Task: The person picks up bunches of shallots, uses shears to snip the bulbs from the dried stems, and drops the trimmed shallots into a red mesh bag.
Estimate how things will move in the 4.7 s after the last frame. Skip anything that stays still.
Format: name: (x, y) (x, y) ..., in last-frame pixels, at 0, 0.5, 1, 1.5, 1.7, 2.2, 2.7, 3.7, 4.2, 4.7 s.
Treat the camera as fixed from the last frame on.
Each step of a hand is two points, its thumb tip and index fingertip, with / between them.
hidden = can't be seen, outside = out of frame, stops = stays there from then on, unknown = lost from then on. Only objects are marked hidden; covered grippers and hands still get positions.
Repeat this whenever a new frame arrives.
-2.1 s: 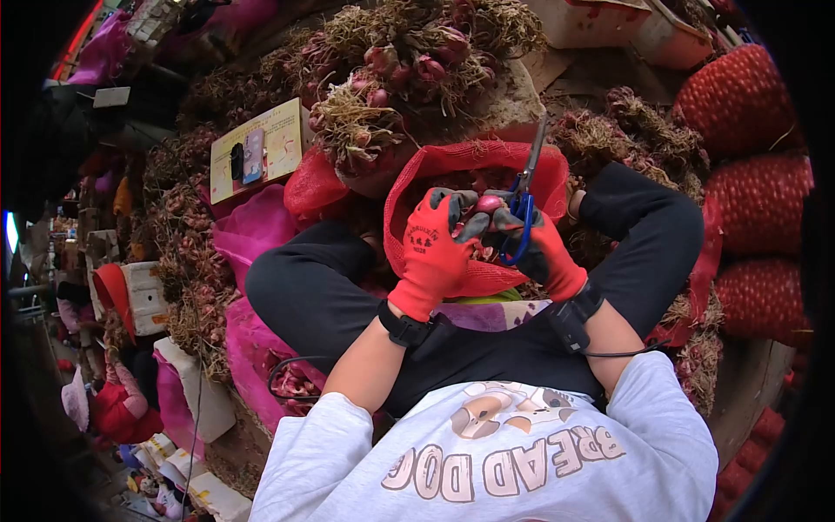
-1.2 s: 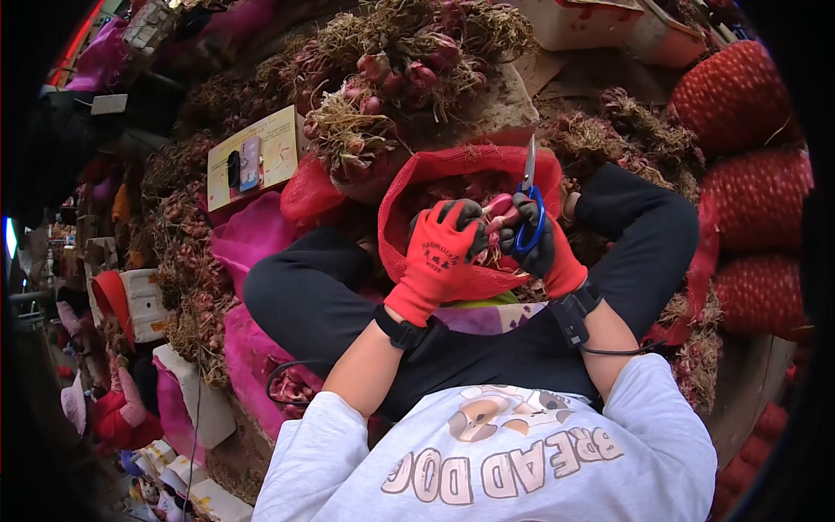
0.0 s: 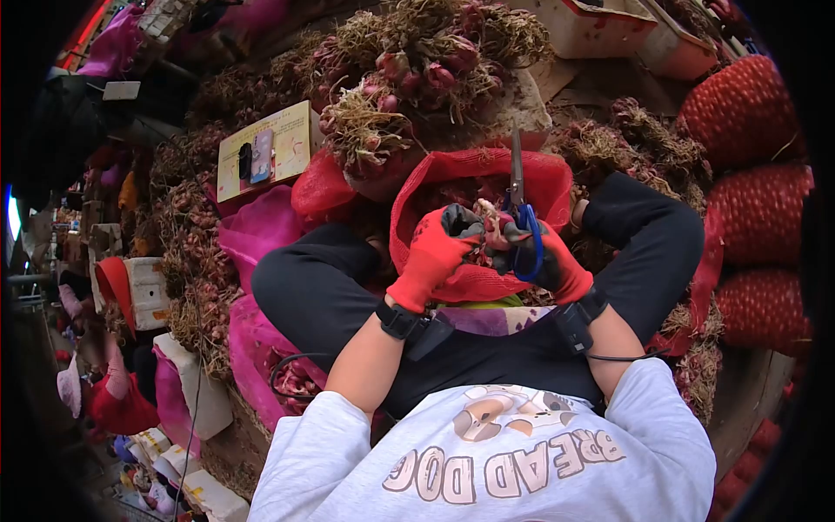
blue-handled shears: (518, 206) (514, 207) (551, 184) (569, 188) (575, 190) (560, 195) (556, 193) (587, 185) (784, 358) (672, 234)
single pink shallot: (492, 224) (400, 240) hidden hidden hidden hidden hidden hidden hidden hidden
left hand: (479, 232)/(476, 225) (358, 243)/(364, 229) (256, 367)/(245, 364) outside/(488, 511) (409, 510)/(449, 488) (428, 515)/(470, 478) (439, 514)/(488, 479) (416, 521)/(455, 492) outside/(418, 513) outside
right hand: (517, 230)/(499, 224) (518, 224)/(502, 228) (547, 203)/(524, 197) (553, 218)/(546, 201) (554, 214)/(548, 199) (544, 216)/(540, 206) (543, 218)/(542, 211) (569, 203)/(558, 194) (749, 231)/(725, 189) (765, 217)/(736, 177)

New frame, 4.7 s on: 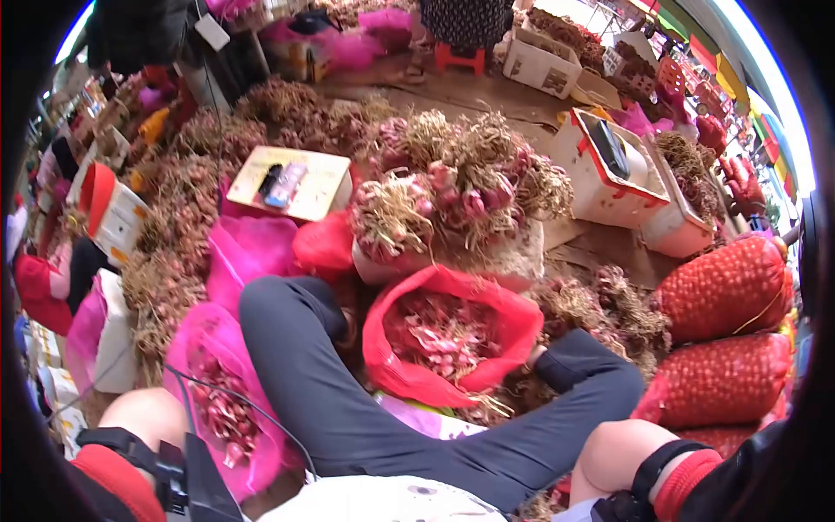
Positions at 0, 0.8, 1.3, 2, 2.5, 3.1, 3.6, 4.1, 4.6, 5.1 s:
blue-handled shears: (613, 384) (511, 289) (491, 280) (506, 284) (496, 290) (524, 268) (531, 266) (498, 259) (527, 254) (505, 282)
large shallot bunch with dried stems: (475, 180) (475, 180) (475, 180) (475, 180) (475, 180) (475, 180) (480, 169) (478, 219) (477, 218) (482, 228)
left hand: outside/(439, 515) (369, 234)/(366, 230) (375, 245)/(360, 240) (386, 249)/(383, 241) (383, 244)/(373, 227) (427, 184)/(420, 169) (446, 170)/(440, 174) (425, 193)/(433, 186) (424, 185)/(420, 175) (436, 263)/(440, 227)
right hand: (693, 377)/(677, 349) (512, 308)/(529, 291) (493, 310)/(513, 286) (502, 305)/(515, 290) (494, 308)/(500, 296) (518, 285)/(528, 277) (528, 287)/(544, 279) (504, 265)/(495, 279) (519, 263)/(512, 257) (499, 307)/(505, 295)

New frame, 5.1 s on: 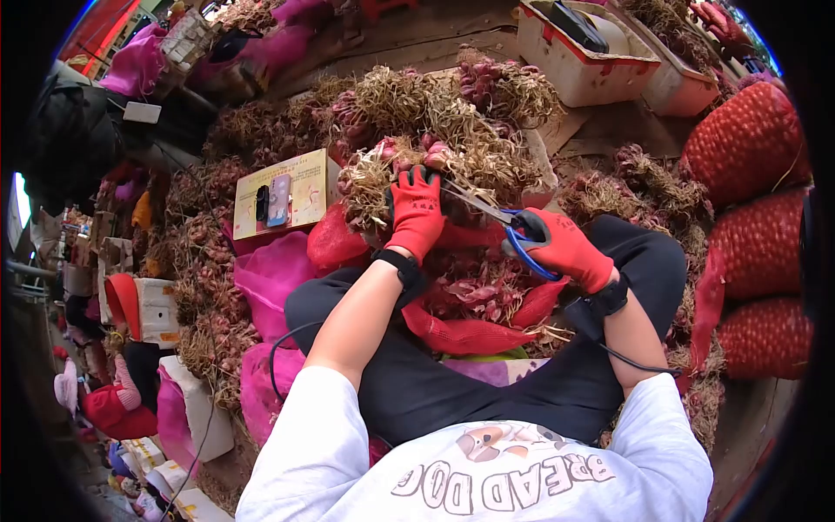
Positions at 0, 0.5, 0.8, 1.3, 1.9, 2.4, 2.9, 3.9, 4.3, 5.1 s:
blue-handled shears: (509, 219) (597, 222) (520, 181) (496, 132) (439, 194) (487, 229) (532, 249) (514, 256) (518, 252) (516, 262)
large shallot bunch with dried stems: (472, 163) (476, 192) (481, 164) (444, 139) (453, 142) (466, 136) (463, 150) stops
small cluster of shallots: hidden hidden hidden (381, 152) (383, 163) (398, 161) (490, 259) (481, 265) (490, 283) (488, 285)
left hand: (441, 217)/(429, 180) (428, 212)/(430, 195) (447, 186)/(454, 174) (379, 139)/(399, 150) (382, 145)/(398, 157) (397, 194)/(403, 162) (484, 281)/(487, 249) (456, 267)/(473, 258) (479, 281)/(484, 272) (486, 295)/(493, 272)
right hand: (511, 249)/(515, 231) (597, 245)/(582, 237) (495, 198)/(497, 181) (478, 148)/(479, 140) (433, 201)/(430, 208) (485, 257)/(480, 244) (523, 263)/(512, 254) (502, 281)/(502, 270) (508, 266)/(500, 260) (508, 284)/(497, 267)

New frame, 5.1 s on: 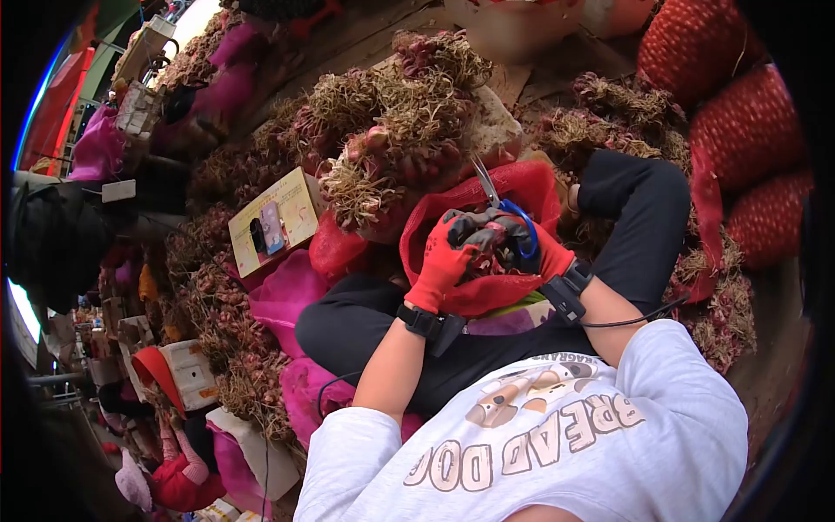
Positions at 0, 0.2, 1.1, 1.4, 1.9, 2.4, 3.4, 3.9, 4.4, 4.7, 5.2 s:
blue-handled shears: (498, 206) (494, 211) (501, 198) (517, 193) (508, 189) (504, 198) (507, 191) (515, 189) (509, 212) (505, 236) (500, 228)
small cluster of shallots: (480, 235) (488, 242) (486, 238) (485, 212) (464, 221) (470, 214) (473, 212) (487, 215) (436, 198) (440, 198) (462, 205)
left hand: (481, 245)/(480, 222) (473, 233)/(468, 226) (483, 239)/(490, 226) (454, 209)/(458, 213) (467, 214)/(479, 213) (477, 234)/(474, 214) (476, 238)/(469, 211) (476, 220)/(482, 211) (411, 207)/(423, 198) (419, 199)/(428, 201) (446, 206)/(457, 221)
right hand: (497, 228)/(483, 216) (493, 227)/(477, 227) (494, 242)/(482, 225) (505, 207)/(494, 207) (491, 216)/(489, 200) (491, 216)/(490, 205) (500, 213)/(494, 202) (507, 205)/(501, 208) (503, 237)/(513, 217) (501, 257)/(512, 241) (495, 251)/(512, 226)

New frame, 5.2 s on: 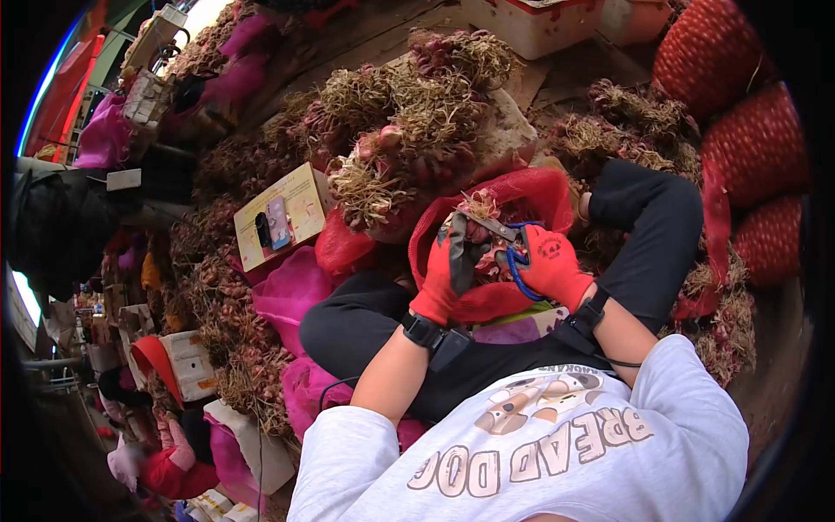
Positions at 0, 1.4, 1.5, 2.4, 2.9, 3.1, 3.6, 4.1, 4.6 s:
blue-handled shears: (511, 236) (529, 244) (529, 245) (526, 201) (510, 216) (533, 200) (537, 229) (531, 240) (538, 244)
small cluster of shallots: (476, 213) (468, 209) (471, 215) (505, 237) (497, 239) (495, 233) (457, 212) (456, 212) (467, 220)
left hand: (459, 213)/(470, 228) (451, 217)/(457, 205) (452, 222)/(462, 209) (508, 259)/(503, 217) (505, 265)/(492, 231) (510, 247)/(503, 219) (461, 221)/(450, 187) (466, 226)/(452, 189) (473, 230)/(463, 194)
right hand: (506, 260)/(524, 234) (522, 266)/(534, 252) (525, 267)/(536, 256) (517, 220)/(511, 217) (501, 238)/(505, 230) (513, 222)/(508, 223) (540, 245)/(550, 234) (533, 261)/(546, 244) (550, 266)/(557, 246)

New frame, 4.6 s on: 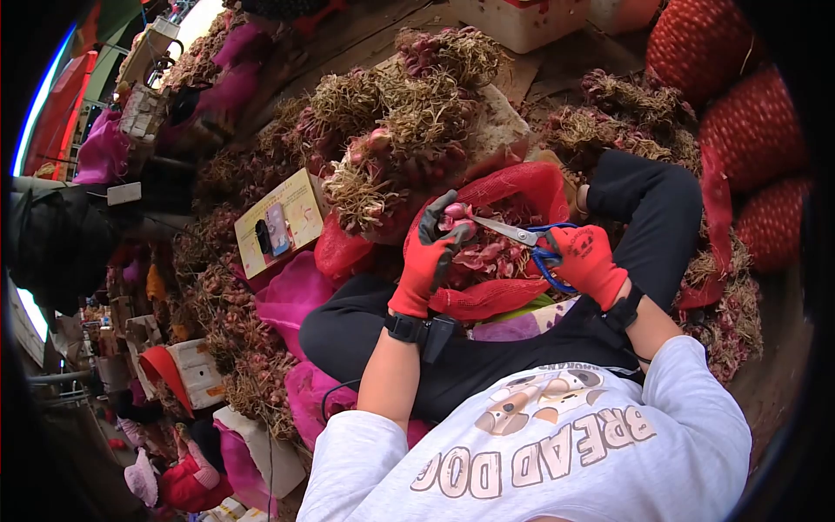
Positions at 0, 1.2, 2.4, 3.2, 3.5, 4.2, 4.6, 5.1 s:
blue-handled shears: (532, 240) (540, 236) (536, 253) (523, 208) (508, 210) (531, 195) (516, 202) (510, 208)
small cluster of shallots: (458, 219) (456, 223) (463, 226) (491, 239) (488, 232) (498, 228) stops
left hand: (464, 229)/(453, 193) (432, 217)/(464, 202) (444, 219)/(472, 220) (487, 256)/(489, 226) (481, 242)/(476, 222) (495, 239)/(483, 223) (491, 247)/(481, 234) (489, 246)/(491, 240)
right hand: (545, 261)/(552, 241) (537, 260)/(548, 236) (534, 276)/(537, 270) (518, 230)/(509, 227) (501, 228)/(492, 221) (520, 214)/(513, 202) (501, 225)/(500, 209) (504, 236)/(496, 209)

